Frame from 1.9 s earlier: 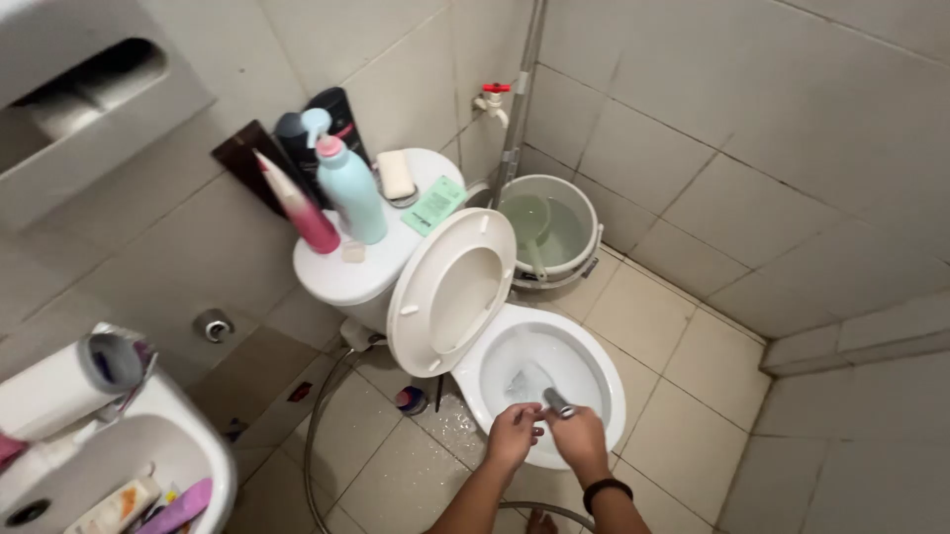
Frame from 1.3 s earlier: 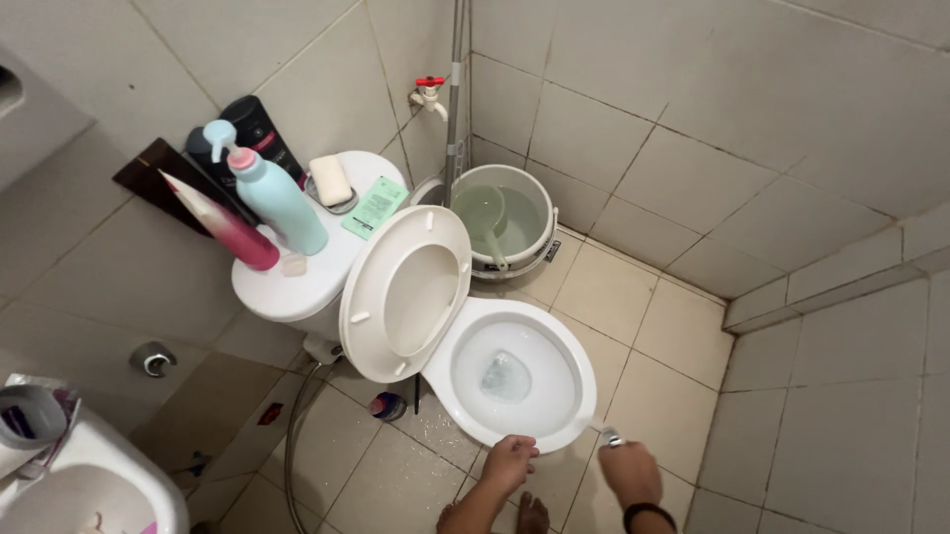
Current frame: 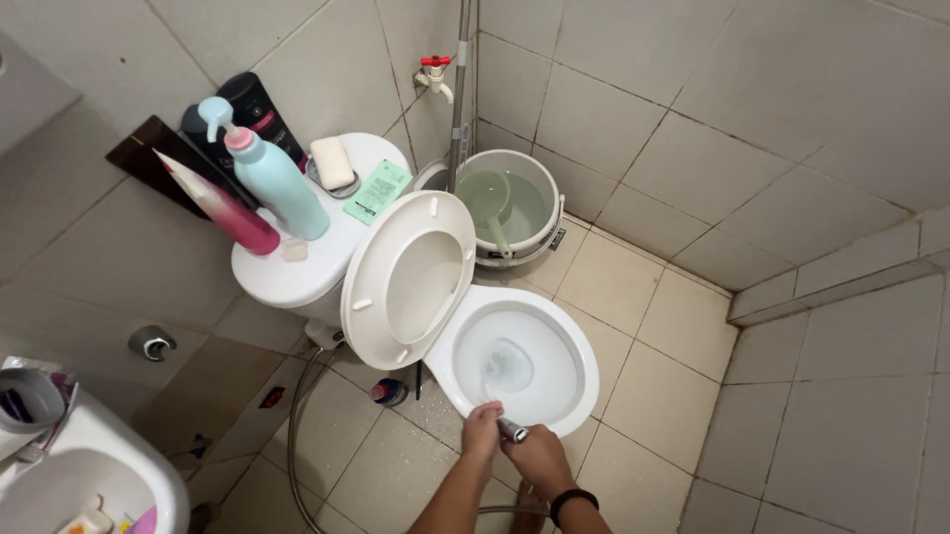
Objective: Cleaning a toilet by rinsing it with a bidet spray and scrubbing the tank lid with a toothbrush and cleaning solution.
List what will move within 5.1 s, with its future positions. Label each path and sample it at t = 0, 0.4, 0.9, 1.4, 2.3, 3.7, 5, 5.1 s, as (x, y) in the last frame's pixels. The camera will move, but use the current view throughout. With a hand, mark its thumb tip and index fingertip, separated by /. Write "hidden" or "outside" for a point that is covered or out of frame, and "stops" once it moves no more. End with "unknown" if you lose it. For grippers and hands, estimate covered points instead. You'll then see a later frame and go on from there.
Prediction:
chrome bidet sprayer: (512, 430) (558, 447) (607, 432) (516, 440) (538, 428) (476, 415) (485, 425) (487, 431)
left hand: (495, 411)/(503, 405) (502, 428)/(502, 423) (503, 429)/(508, 423) (497, 424)/(511, 419) (511, 389)/(524, 409) (460, 415)/(479, 450) (466, 429)/(476, 457) (469, 434)/(477, 463)
right hand: (504, 440)/(517, 449) (551, 455)/(558, 467) (606, 436)/(609, 443) (505, 453)/(514, 459) (524, 449)/(528, 460) (492, 369)/(485, 377) (505, 383)/(496, 386) (504, 378)/(501, 396)

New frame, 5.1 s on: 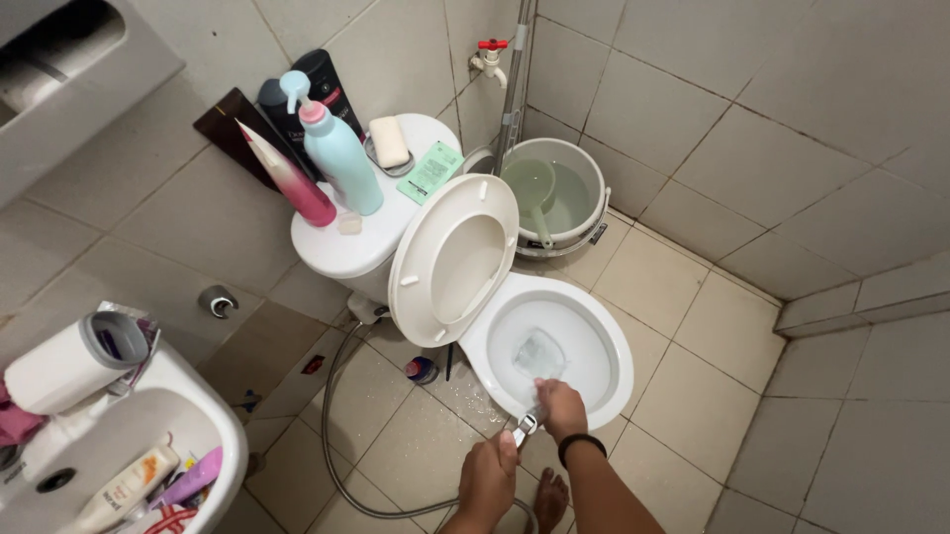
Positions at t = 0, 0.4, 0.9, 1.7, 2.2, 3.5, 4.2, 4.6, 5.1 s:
chrome bidet sprayer: (524, 429) (521, 421) (491, 391) (482, 381) (448, 370) (214, 283) (198, 286) (198, 293) (207, 300)
left hand: (507, 430)/(512, 460) (503, 424)/(512, 458) (499, 409)/(501, 407) (501, 391)/(498, 391) (478, 377)/(456, 372) (228, 306)/(209, 280) (227, 302)/(204, 291) (228, 301)/(213, 294) (239, 310)/(214, 306)
right hand: (542, 377)/(537, 394) (529, 389)/(522, 397) (570, 395)/(567, 395) (508, 413)/(522, 386) (470, 410)/(470, 372) (391, 409)/(400, 383) (386, 406)/(393, 382) (401, 398)/(409, 377) (414, 385)/(418, 366)

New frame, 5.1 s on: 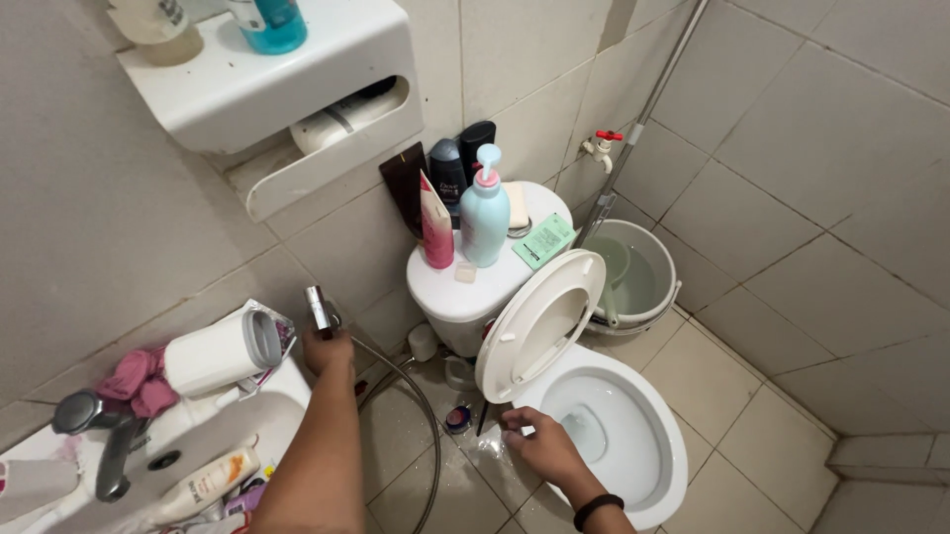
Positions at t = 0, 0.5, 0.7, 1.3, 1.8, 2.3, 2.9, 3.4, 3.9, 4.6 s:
white toilet seat and lid: (540, 325) (540, 325) (540, 325) (535, 320) (565, 305) (623, 398) (609, 426) (548, 362) stops
pink and white tube: (435, 224) (435, 224) (435, 224) (435, 224) (435, 224) (435, 224) (435, 224) (435, 224) (430, 208) (445, 196)
light blue pump bottle: (484, 218) (484, 218) (484, 218) (484, 218) (484, 218) (484, 218) (484, 218) (484, 218) (484, 218) (504, 197)
left hand: (340, 327)/(318, 318) (449, 346)/(444, 334) (471, 317)/(460, 301) (448, 257)/(428, 243) (535, 350)/(534, 313) (633, 493)/(643, 453) (584, 455)/(585, 436) (546, 371)/(541, 360) (462, 222)/(405, 197) (470, 206)/(433, 163)
right hand: (506, 436)/(507, 418) (509, 377)/(513, 379) (518, 318)/(517, 324) (518, 281)/(514, 265) (545, 307)/(548, 299) (663, 454)/(710, 446) (659, 512)/(683, 518) (628, 433)/(646, 428) (501, 226)/(521, 191) (491, 211)/(520, 187)

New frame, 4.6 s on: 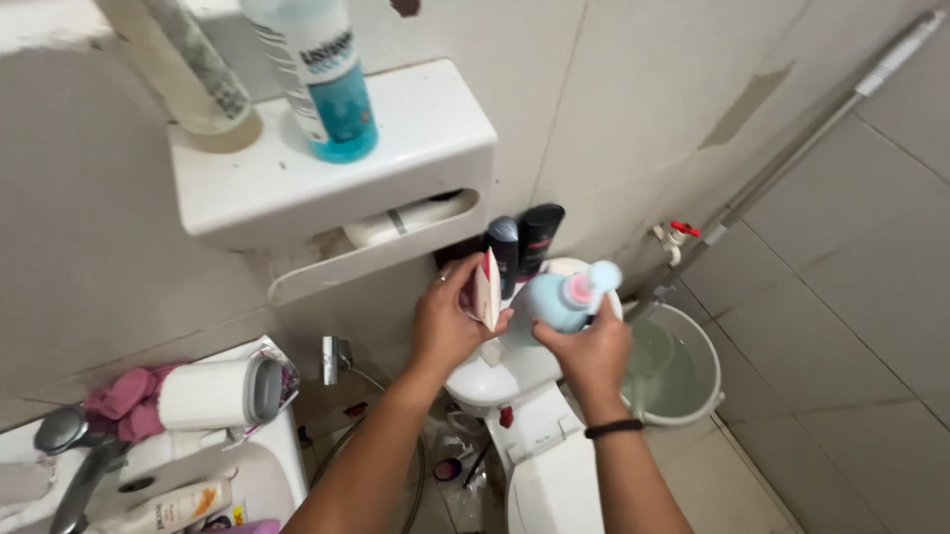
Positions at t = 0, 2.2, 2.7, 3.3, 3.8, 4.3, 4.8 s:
pink and white tube: (487, 291) outside stops
light blue pump bottle: (555, 301) outside stops
dark brown tube: (457, 255) (457, 255) (457, 255) (453, 285) (443, 301) (562, 411) outside
dark grey Dove bottle: (502, 249) (502, 249) (502, 249) (486, 276) (487, 279) (633, 436) outside
left hand: (511, 315)/(482, 255) outside/(580, 526) (476, 350)/(450, 326) (462, 297)/(437, 279) (450, 309)/(433, 300) (556, 415)/(538, 406) outside/(650, 530)

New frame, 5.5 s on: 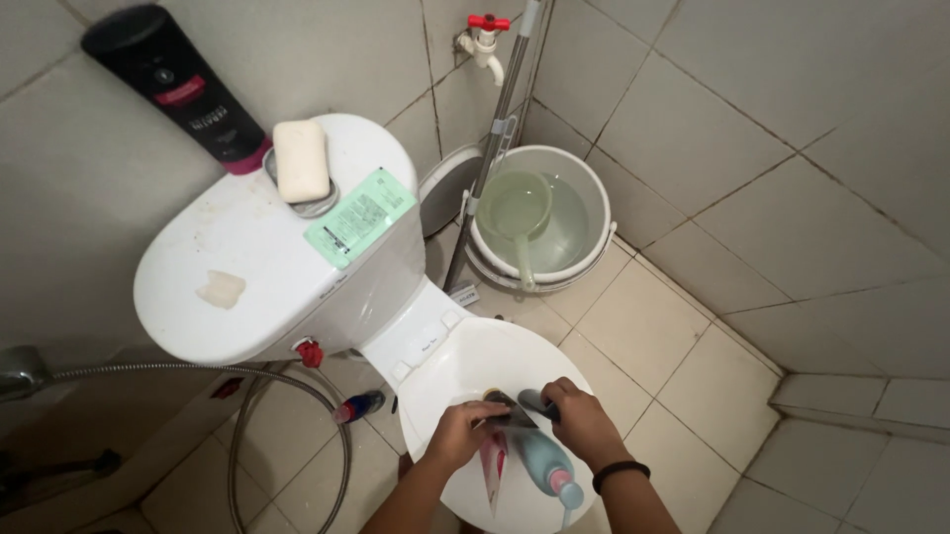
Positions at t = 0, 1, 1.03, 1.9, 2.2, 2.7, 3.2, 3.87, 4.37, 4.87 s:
dark brown tube: (505, 414) (494, 396) stops
dark grey Dove bottle: (540, 403) (523, 394) stops
black bottle with pink cap: (181, 90) (181, 90) (181, 90) (156, 43) (164, 81) (420, 327) (476, 373) (472, 385) (457, 399) (457, 399)
green sachet: (359, 217) (359, 217) (359, 217) (348, 201) (365, 218) (539, 313) (547, 354) (520, 362) stops
left hand: (493, 426)/(507, 409) (313, 303)/(312, 280) (291, 287)/(284, 265) (146, 66)/outside (157, 106)/(84, 32) (422, 347)/(404, 302) (472, 386)/(474, 354) (466, 402)/(469, 363) (412, 380)/(400, 339) (246, 351)/(241, 304)
right hand: (561, 417)/(546, 401) (423, 302)/(431, 268) (413, 289)/(424, 258) (381, 195)/(394, 201) (405, 213)/(411, 219) (563, 315)/(573, 317) (570, 357)/(575, 329) (565, 368)/(569, 371) (645, 403)/(644, 401) (526, 413)/(539, 394)

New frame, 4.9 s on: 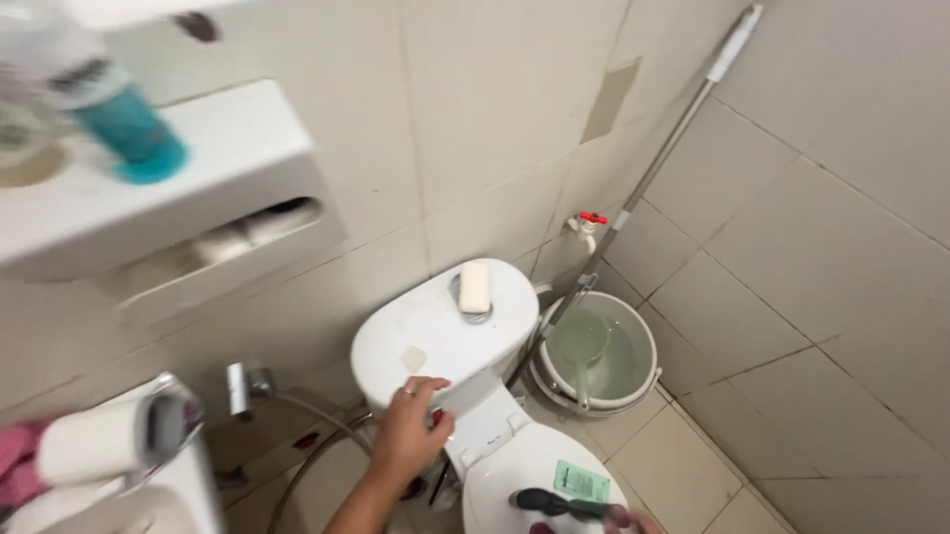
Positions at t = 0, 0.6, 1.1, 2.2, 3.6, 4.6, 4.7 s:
white soap bar in dish: (475, 291) (475, 291) (473, 283) (460, 299) (525, 400) (293, 520) (270, 528)
small soap sliver: (414, 357) (414, 357) (414, 357) (414, 357) (418, 374) outside outside
left hand: (447, 415)/(443, 382) (416, 426)/(416, 393) (400, 428)/(399, 399) (393, 426)/(393, 397) (420, 384)/(425, 347) outside outside
right hand: (605, 515)/(615, 501) (470, 328)/(499, 310) (447, 298)/(486, 265) (444, 329)/(472, 296) (515, 431)/(536, 386) outside/(282, 518) outside/(257, 526)

